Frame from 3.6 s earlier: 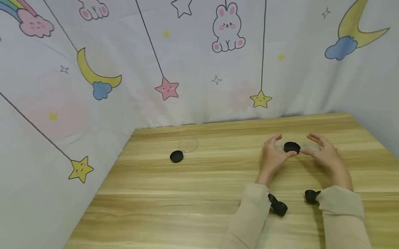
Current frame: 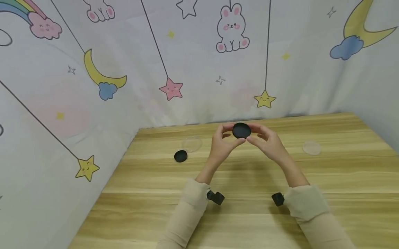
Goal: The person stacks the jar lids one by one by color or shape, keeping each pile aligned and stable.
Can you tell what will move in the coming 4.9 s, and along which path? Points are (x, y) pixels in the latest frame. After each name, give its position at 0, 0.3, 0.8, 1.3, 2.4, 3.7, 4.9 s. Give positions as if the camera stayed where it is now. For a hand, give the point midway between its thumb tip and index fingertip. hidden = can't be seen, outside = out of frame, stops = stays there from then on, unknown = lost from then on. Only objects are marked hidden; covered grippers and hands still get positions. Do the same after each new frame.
larger black jar lid: (241, 131) (224, 143) (218, 154) (217, 162) (215, 167) (212, 170) (212, 170)
left hand: (236, 132) (219, 145) (213, 155) (212, 162) (214, 166) (206, 153) (172, 154)
right hand: (243, 131) (226, 142) (220, 153) (218, 160) (217, 165) (216, 149) (186, 156)

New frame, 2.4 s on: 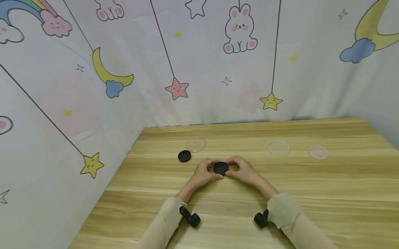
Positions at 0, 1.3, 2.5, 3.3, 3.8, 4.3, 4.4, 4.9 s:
smaller black jar lid: (185, 156) (185, 156) (185, 156) (187, 158) (187, 157) (192, 143) (195, 142) (215, 154)
left hand: (218, 167) (210, 154) (176, 154) (180, 156) (181, 157) (186, 144) (189, 143) (208, 154)
right hand: (222, 166) (221, 150) (190, 156) (188, 157) (187, 156) (191, 142) (194, 141) (214, 153)

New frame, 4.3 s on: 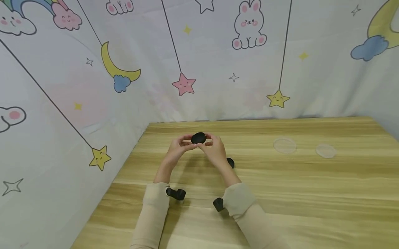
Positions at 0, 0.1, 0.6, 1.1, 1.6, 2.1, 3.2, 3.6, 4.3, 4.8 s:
smaller black jar lid: (199, 138) (202, 137) (221, 150) (226, 156) (227, 160) (227, 162) stops
left hand: (192, 140) (196, 139) (214, 150) (220, 156) (222, 159) (222, 161) (223, 163) (222, 163) (215, 154) (185, 137)
right hand: (197, 138) (201, 137) (220, 149) (225, 155) (226, 159) (226, 161) (226, 163) (225, 163) (231, 156) (224, 141)

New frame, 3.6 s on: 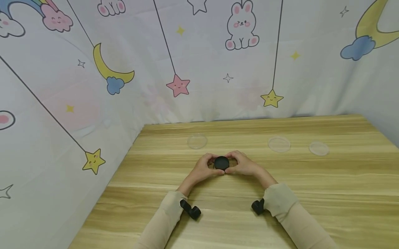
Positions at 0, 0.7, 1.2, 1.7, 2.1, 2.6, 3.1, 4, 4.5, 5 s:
large clear plastic lid: (198, 141) (198, 141) (198, 141) (198, 141) (199, 142) (198, 142) (197, 136) (213, 117) (244, 127) (279, 147)
left hand: (218, 164) (210, 154) (180, 138) (186, 142) (189, 144) (189, 144) (188, 139) (201, 121) (230, 132) (262, 149)
right hand: (221, 163) (226, 156) (219, 142) (208, 137) (206, 138) (205, 138) (203, 134) (219, 117) (249, 123) (281, 141)

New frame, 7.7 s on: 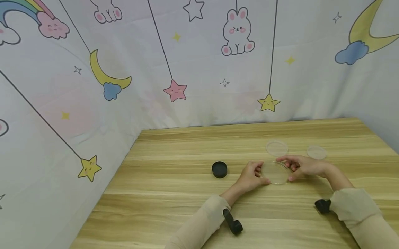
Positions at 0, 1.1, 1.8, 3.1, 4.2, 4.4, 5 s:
medium clear plastic lid: (277, 149) (277, 149) (275, 149) (277, 141) (276, 169) stops
left hand: (262, 171) (260, 151) (264, 149) (266, 140) (269, 167) stops
right hand: (277, 168) (279, 143) (277, 148) (281, 141) (276, 166) stops

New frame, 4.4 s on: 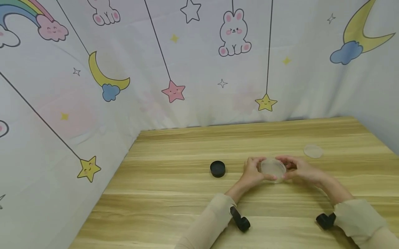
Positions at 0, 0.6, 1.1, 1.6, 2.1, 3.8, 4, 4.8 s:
left hand: (266, 167) (266, 168) (267, 168) (266, 168) (267, 166) (306, 161) (306, 157) unknown
right hand: (273, 166) (273, 168) (273, 167) (273, 167) (274, 161) (316, 146) (316, 148) (312, 154)

